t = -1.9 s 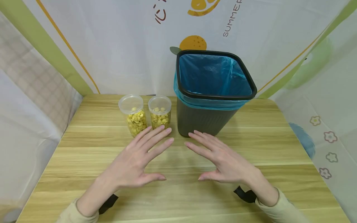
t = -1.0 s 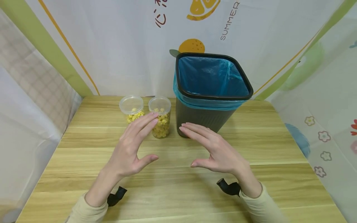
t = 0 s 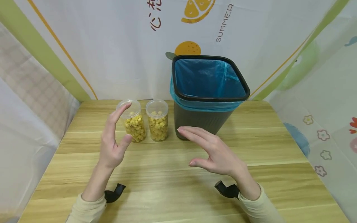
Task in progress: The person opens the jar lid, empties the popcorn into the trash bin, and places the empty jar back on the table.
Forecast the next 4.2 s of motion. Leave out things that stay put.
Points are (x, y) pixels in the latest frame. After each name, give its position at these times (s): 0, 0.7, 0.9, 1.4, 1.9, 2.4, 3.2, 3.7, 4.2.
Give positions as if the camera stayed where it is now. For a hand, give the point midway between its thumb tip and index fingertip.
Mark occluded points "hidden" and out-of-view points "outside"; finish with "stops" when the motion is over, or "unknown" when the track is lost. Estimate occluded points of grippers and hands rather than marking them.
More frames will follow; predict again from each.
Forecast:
clear plastic jar: (133, 123) (133, 123) (133, 123) (133, 123) (135, 119) (133, 120) (126, 115) (144, 123) (156, 129)
clear plastic jar lid: (129, 108) (129, 108) (129, 108) (129, 108) (129, 108) (127, 108) (122, 101) (146, 111) (163, 122)
yellow popcorn: (135, 128) (135, 128) (135, 128) (135, 128) (140, 121) (137, 121) (132, 117) (148, 125) (156, 132)
left hand: (124, 121) (117, 110) (118, 110) (120, 112) (129, 117) (127, 117) (122, 113) (139, 123) (151, 130)
right hand: (181, 148) (182, 147) (183, 147) (183, 146) (183, 145) (182, 145) (184, 142) (186, 141) (187, 139)

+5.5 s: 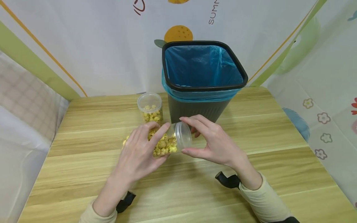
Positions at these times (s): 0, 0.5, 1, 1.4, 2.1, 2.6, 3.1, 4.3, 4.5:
right hand: (178, 136) (179, 136) (179, 140) (179, 141) (178, 143) (178, 140) (178, 138) (181, 143) (178, 141)

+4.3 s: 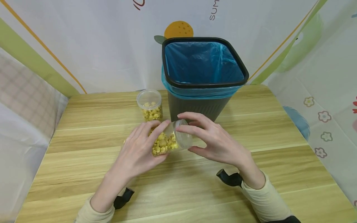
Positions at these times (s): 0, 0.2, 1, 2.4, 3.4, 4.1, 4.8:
clear plastic jar lid: (184, 135) (182, 134) (184, 135) (196, 131) (209, 137) (221, 145) (226, 143)
right hand: (180, 141) (177, 138) (179, 139) (188, 135) (203, 139) (213, 144) (220, 144)

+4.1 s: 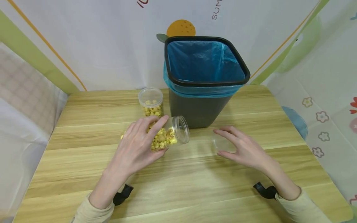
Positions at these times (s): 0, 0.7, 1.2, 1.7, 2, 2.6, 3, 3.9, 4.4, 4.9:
clear plastic jar: (159, 134) (158, 134) (157, 134) (157, 134) (157, 133) (157, 129) (157, 128) (154, 115) (151, 104) (148, 90)
yellow popcorn: (162, 139) (161, 139) (160, 139) (161, 138) (161, 137) (161, 134) (161, 132) (159, 120) (157, 108) (154, 95)
left hand: (164, 133) (163, 132) (162, 132) (163, 132) (163, 132) (162, 128) (163, 126) (162, 114) (160, 103) (158, 87)
right hand: (214, 143) (220, 143) (221, 144) (221, 142) (227, 132) (239, 112) (247, 95) (250, 58) (241, 55) (236, 60)

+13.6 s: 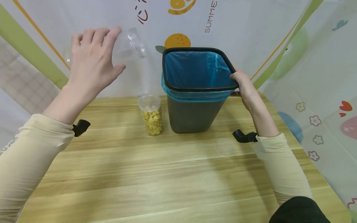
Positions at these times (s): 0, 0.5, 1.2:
clear plastic jar: (113, 48) (111, 73) (114, 95)
left hand: (118, 48) (107, 74) (113, 96)

